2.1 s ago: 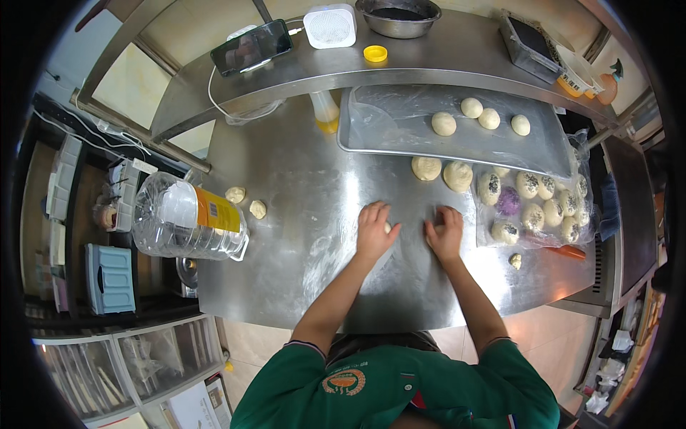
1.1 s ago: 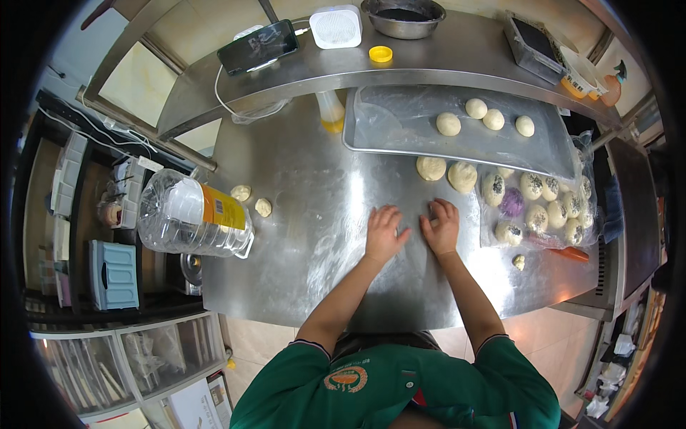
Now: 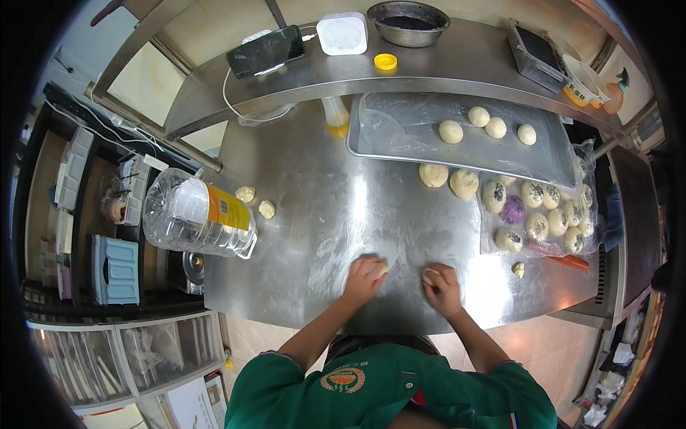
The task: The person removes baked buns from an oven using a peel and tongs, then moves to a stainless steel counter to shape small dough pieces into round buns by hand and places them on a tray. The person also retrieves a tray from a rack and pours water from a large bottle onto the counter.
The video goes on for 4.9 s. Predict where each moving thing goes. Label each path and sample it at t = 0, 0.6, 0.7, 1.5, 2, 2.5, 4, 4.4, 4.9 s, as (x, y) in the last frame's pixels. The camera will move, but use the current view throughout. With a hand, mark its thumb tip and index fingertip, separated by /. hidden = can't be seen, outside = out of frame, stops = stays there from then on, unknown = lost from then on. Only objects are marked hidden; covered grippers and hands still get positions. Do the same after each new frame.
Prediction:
round white dough ball: (378, 272) (372, 249) (386, 234) (368, 262) (372, 253) (378, 240) hidden (389, 231) (392, 236)
round white dough ball: (431, 277) (438, 256) (432, 233) (440, 266) (439, 258) (438, 243) hidden (429, 229) hidden
left hand: (388, 268)/(387, 256) (384, 249)/(379, 236) (395, 238)/(391, 225) (379, 259)/(375, 244) (385, 251)/(379, 237) (391, 243)/(386, 231) (399, 245)/(397, 230) (398, 237)/(394, 221) (400, 241)/(399, 227)
right hand: (423, 278)/(429, 264) (431, 256)/(437, 242) (420, 240)/(427, 226) (431, 266)/(439, 254) (428, 258)/(438, 244) (428, 245)/(437, 229) (414, 245)/(414, 233) (420, 233)/(425, 219) (412, 237)/(414, 221)

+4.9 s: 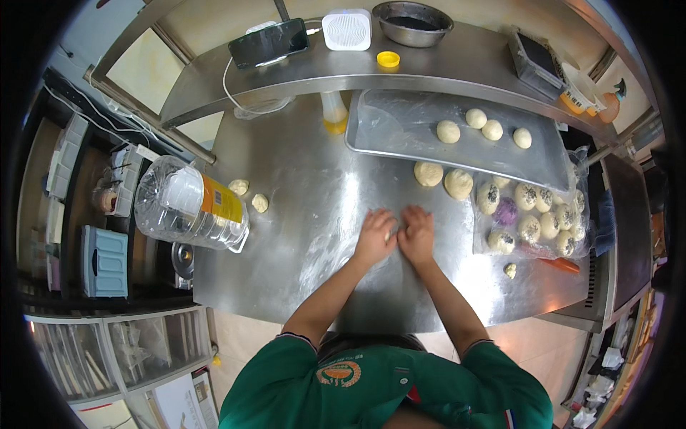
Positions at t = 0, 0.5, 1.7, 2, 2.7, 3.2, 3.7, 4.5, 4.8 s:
round white dough ball: (385, 234) hidden hidden (364, 245) hidden hidden (384, 242) stops
round white dough ball: hidden hidden (430, 224) (433, 249) hidden hidden (418, 246) hidden hidden
left hand: (393, 238)/(392, 225) (388, 250)/(386, 236) (389, 224)/(381, 208) (380, 243)/(373, 227) (396, 248)/(392, 228) (393, 254)/(392, 235) (393, 247)/(392, 231) (376, 224)/(387, 209) (376, 226)/(392, 213)
right hand: (405, 235)/(408, 220) (405, 256)/(406, 244) (417, 227)/(427, 214) (424, 247)/(432, 236) (410, 248)/(412, 231) (412, 251)/(415, 238) (411, 248)/(415, 231) (388, 240)/(390, 229) (391, 244)/(391, 235)

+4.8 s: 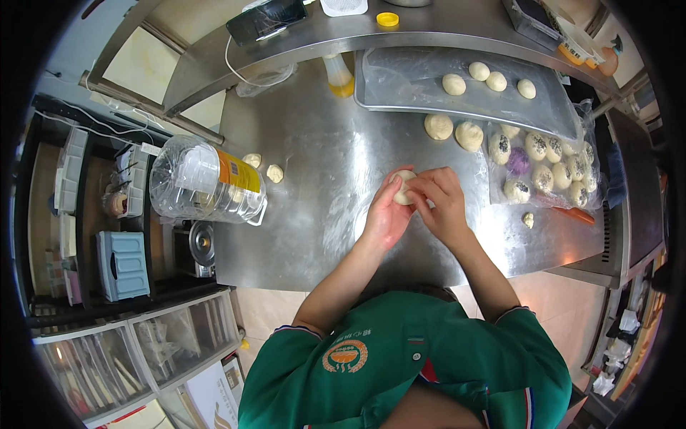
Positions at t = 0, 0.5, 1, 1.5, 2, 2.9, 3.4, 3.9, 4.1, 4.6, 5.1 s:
round white dough ball: (404, 187) (407, 195) (400, 188) (411, 114) (417, 52) stops
round white dough ball: hidden hidden (440, 188) (448, 189) (453, 161) (447, 181) (503, 146) (540, 121) (540, 98) (521, 75) (505, 59)
small smooth dough bun: (479, 71) (479, 71) (479, 71) (479, 71) (479, 71) (479, 71) (479, 71) (444, 58) (450, 54) stops
rough dough piece: (252, 161) (252, 161) (252, 161) (252, 161) (252, 161) (252, 161) (252, 161) (252, 161) (252, 161) (252, 161) (285, 137)
left hand: (395, 176)/(409, 164) (401, 183)/(409, 171) (404, 195)/(409, 175) (435, 59)/(422, 48) (434, 148)/(453, 146) (445, 184)/(450, 160) (472, 86)/(478, 63) (454, 65)/(443, 49) (451, 79)/(445, 59) (320, 140)/(300, 127) (290, 145)/(288, 138)
right hand: (412, 193)/(411, 184) (412, 201)/(413, 193) (429, 203)/(431, 181) (441, 199)/(448, 177) (462, 173)/(471, 152) (473, 189)/(478, 168) (443, 224)/(448, 202) (556, 128)/(535, 111) (541, 98)/(533, 85) (506, 59)/(510, 52) (441, 198)/(435, 179)

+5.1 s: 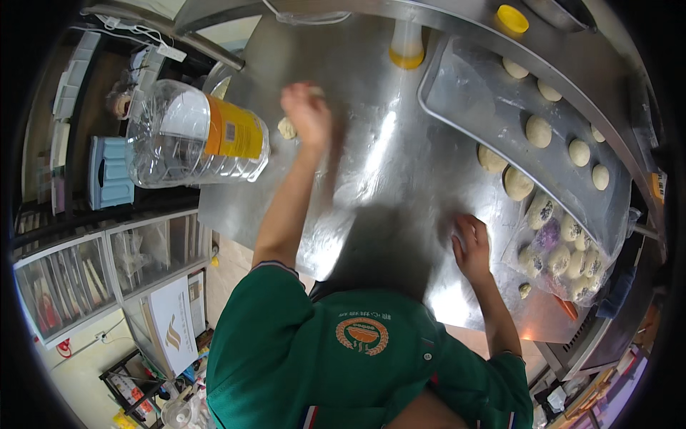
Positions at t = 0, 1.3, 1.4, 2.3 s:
rough dough piece: (313, 93) (352, 165) (343, 172) (452, 256)
rough dough piece: hidden (224, 184) (258, 207) (362, 228)
left hand: (316, 102)/(316, 93) (230, 187)/(224, 179) (257, 209)/(253, 198) (363, 240)/(371, 215)
right hand: (457, 235)/(462, 215) (362, 172)/(354, 154) (359, 177)/(348, 164) (446, 258)/(462, 238)

